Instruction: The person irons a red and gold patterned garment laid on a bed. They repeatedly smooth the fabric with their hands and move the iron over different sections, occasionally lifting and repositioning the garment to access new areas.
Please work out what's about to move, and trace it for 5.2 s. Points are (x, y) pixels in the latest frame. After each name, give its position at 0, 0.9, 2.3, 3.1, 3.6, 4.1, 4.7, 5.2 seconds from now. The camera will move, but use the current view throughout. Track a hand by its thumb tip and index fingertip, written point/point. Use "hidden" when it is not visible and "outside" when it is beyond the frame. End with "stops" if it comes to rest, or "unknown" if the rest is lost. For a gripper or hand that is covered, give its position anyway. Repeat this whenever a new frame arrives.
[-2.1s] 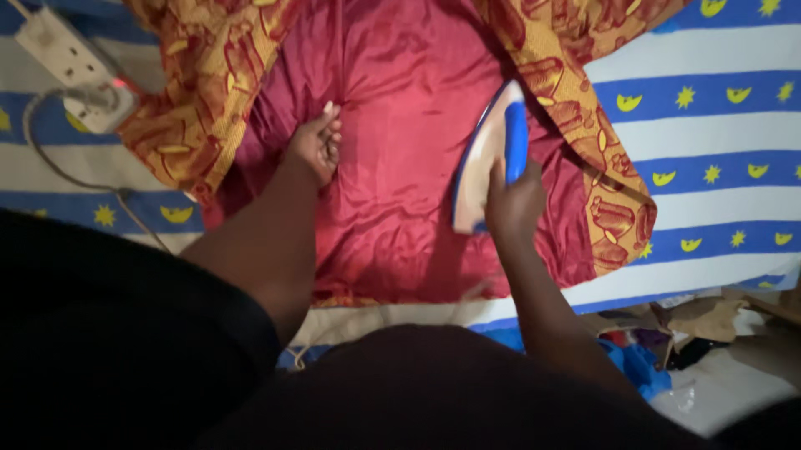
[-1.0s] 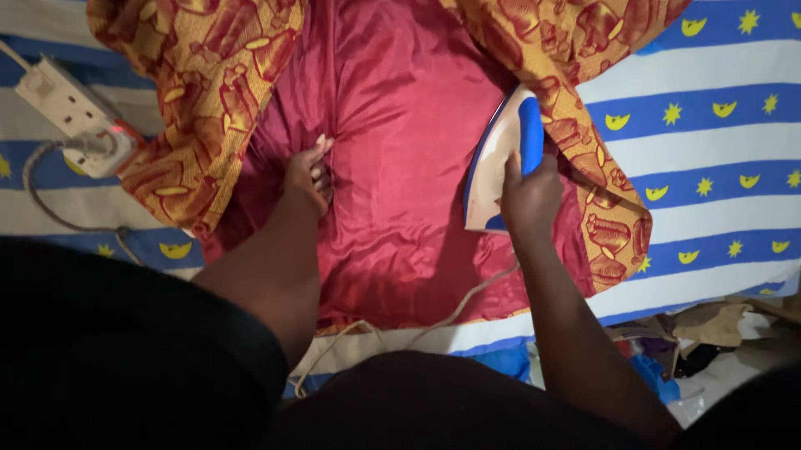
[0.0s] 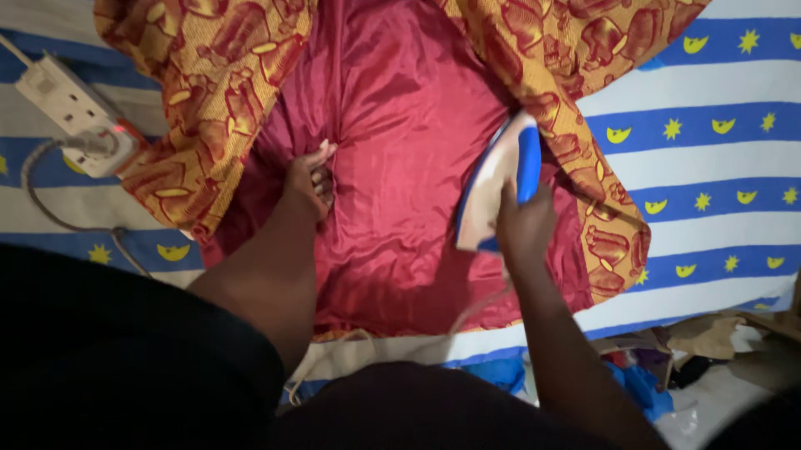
blue and white iron: (503, 181) (444, 153) (374, 61) (435, 91) (468, 129) (468, 135) (406, 172) (398, 279)
red and gold patterned garment: (390, 156) (390, 156) (422, 141) (384, 147) (384, 147) (384, 147) (384, 147) (386, 177)
left hand: (323, 147)/(332, 146) (346, 153)/(349, 142) (322, 70)/(323, 61) (365, 142)/(348, 81) (371, 152)/(342, 62) (367, 158)/(329, 66) (313, 239)/(302, 235) (295, 250)/(283, 255)
right hand: (504, 180)/(516, 193) (443, 156)/(464, 160) (361, 62)/(389, 64) (428, 81)/(453, 88) (469, 130)/(491, 137) (466, 140)/(484, 144) (397, 179)/(422, 167) (394, 302)/(416, 280)

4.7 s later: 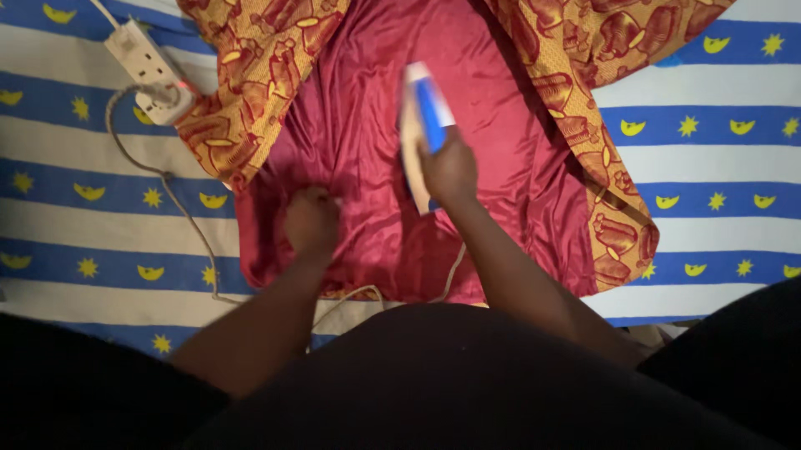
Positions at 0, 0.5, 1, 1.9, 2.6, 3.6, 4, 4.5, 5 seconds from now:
blue and white iron: (427, 138) (412, 244) (460, 292) (404, 240) (458, 283) (522, 232) (552, 322) (536, 331) (409, 325)
red and gold patterned garment: (394, 125) (408, 148) (407, 159) (413, 153) (424, 164) (424, 164) (424, 164) (424, 164) (410, 167)
left hand: (335, 201)/(325, 196) (317, 215)/(306, 219) (349, 295)/(320, 299) (339, 289)/(335, 304) (383, 301)/(373, 256) (363, 306)/(350, 252) (362, 305)/(351, 251) (362, 301)/(350, 255) (318, 304)/(319, 312)
right hand: (417, 143)/(442, 135) (407, 264)/(430, 247) (467, 309)/(484, 304) (403, 255)/(417, 234) (455, 288)/(472, 296) (520, 234)/(537, 242) (556, 321)/(565, 331) (534, 346)/(539, 350) (408, 349)/(408, 325)

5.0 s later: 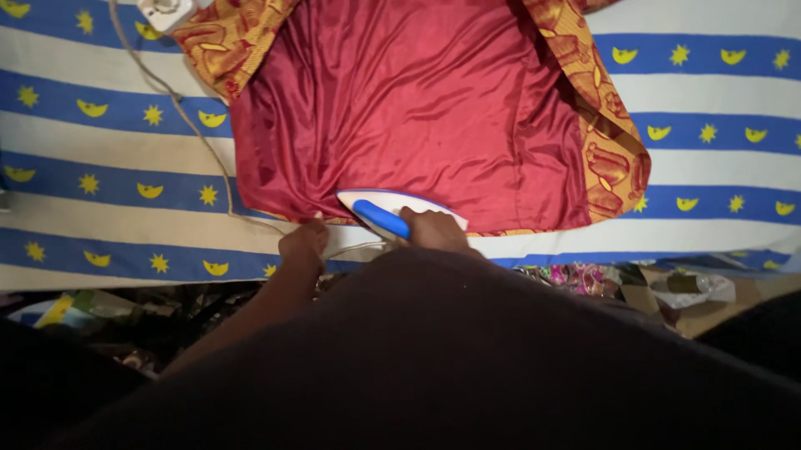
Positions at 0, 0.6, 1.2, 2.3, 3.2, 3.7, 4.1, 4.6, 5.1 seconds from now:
blue and white iron: (400, 217) (456, 238) (398, 179) (461, 240) (173, 238) outside outside outside outside
red and gold patterned garment: (407, 81) (407, 76) (411, 76) (390, 132) stops
left hand: (313, 220)/(315, 230) (309, 220)/(307, 220) (301, 208)/(304, 213) (380, 203)/(380, 205) (226, 199)/(238, 191) (101, 203)/(98, 191) (44, 229)/(40, 223) (127, 269)/(104, 232) (280, 173)/(294, 172)
right hand: (399, 239)/(400, 219) (469, 248)/(476, 243) (402, 184)/(421, 179) (454, 228)/(452, 224) (304, 247)/(302, 202) (456, 250)/(458, 223) (477, 288)/(472, 256) (473, 274)/(473, 241) (479, 192)/(477, 178)

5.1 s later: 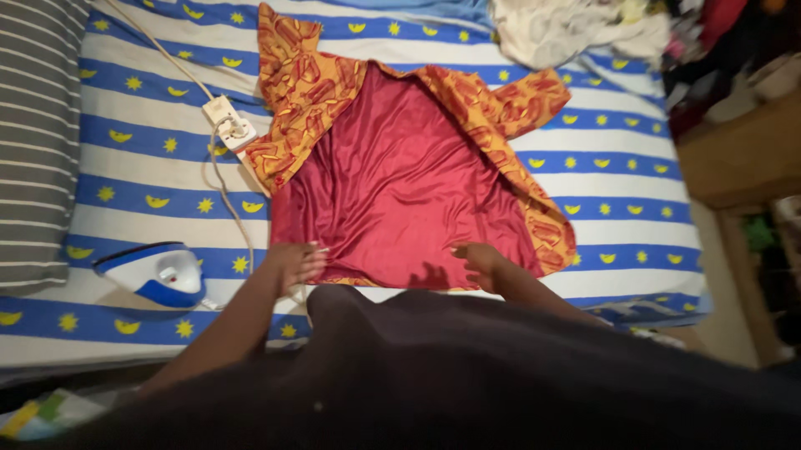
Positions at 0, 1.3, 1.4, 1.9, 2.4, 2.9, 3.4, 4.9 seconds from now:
red and gold patterned garment: (403, 175) (397, 125) (400, 114) (442, 74) (423, 143) (418, 129) outside (412, 125)
left hand: (311, 248)/(318, 252) (353, 185)/(359, 199) (329, 163)/(336, 166) (291, 112)/(294, 115) (296, 184)/(296, 182) (269, 173)/(278, 174) outside (303, 217)/(297, 221)
right hand: (452, 254)/(449, 248) (484, 172)/(487, 172) (508, 174)/(512, 175) (627, 121)/(622, 127) (489, 198)/(493, 198) (529, 204)/(524, 198) outside (456, 239)/(451, 246)

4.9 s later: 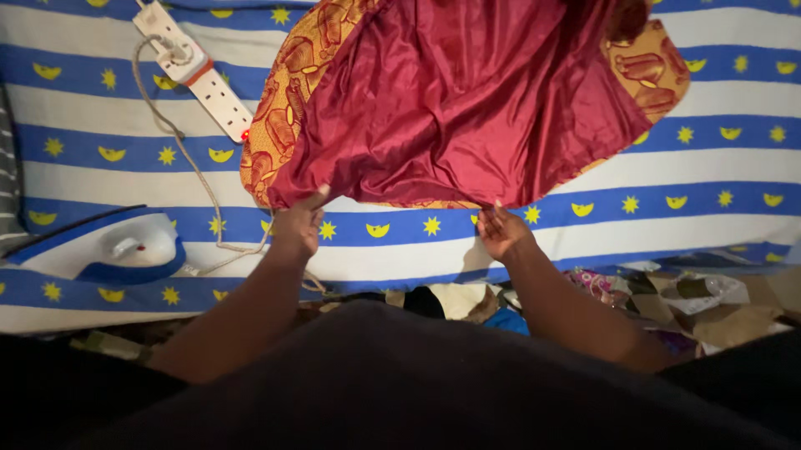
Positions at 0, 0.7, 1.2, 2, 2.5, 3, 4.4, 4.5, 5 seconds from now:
red and gold patterned garment: (457, 75) (454, 136) (467, 136) (466, 127) (457, 142) (426, 97) (431, 132) (434, 142) (432, 159)
left hand: (317, 189)/(311, 189) (323, 258)/(324, 263) (330, 190)/(289, 174) (299, 164)/(284, 147) (309, 84)/(323, 77) (295, 26)/(333, 54) (305, 243)/(239, 229) (297, 246)/(249, 243) (274, 266)/(256, 286)
right hand: (497, 202)/(491, 210) (513, 271)/(507, 274) (524, 239)/(539, 262) (512, 285)/(511, 295) (465, 169)/(465, 163) (463, 54)/(447, 64) (448, 290)/(445, 305) (464, 292)/(457, 310) (455, 286)/(453, 295)

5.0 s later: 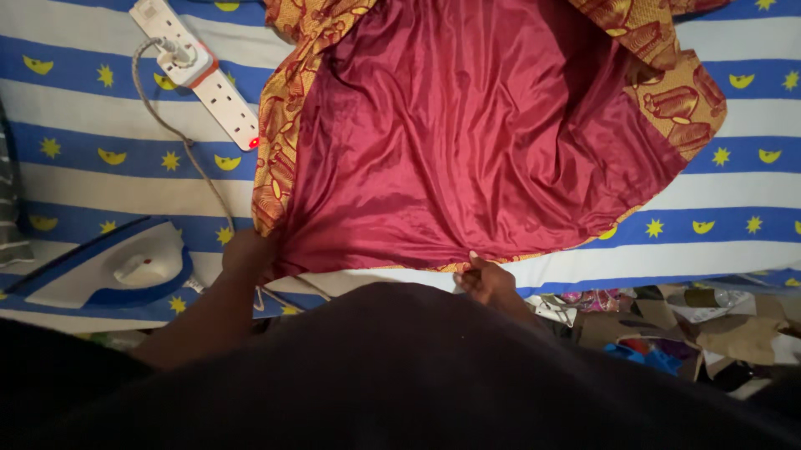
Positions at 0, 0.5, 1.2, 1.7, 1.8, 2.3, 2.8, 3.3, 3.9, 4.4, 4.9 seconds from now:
blue and white iron: (115, 266) (115, 266) (115, 266) (115, 266) (115, 266) (115, 266) (112, 278) outside (308, 340) (492, 285) (483, 266)
red and gold patterned garment: (463, 119) (467, 122) (469, 117) (463, 102) (471, 109) (522, 157) stops
left hand: (282, 227)/(265, 247) (281, 256)/(252, 268) (280, 280)/(268, 290) (280, 330)/(271, 323) (274, 342)/(265, 335) (230, 390)/(216, 388) (146, 284)/(139, 295) outside (168, 328)/(325, 292) (470, 188)/(483, 197) (363, 149)/(360, 154)
right hand: (474, 254)/(471, 264) (504, 247)/(499, 255) (526, 252)/(492, 277) (489, 222)/(475, 230) (490, 222)/(478, 231) (524, 236)/(517, 241) (524, 300)/(518, 299) (495, 320)/(492, 315) outside/(395, 319) (517, 270)/(509, 259) (513, 219)/(495, 234)

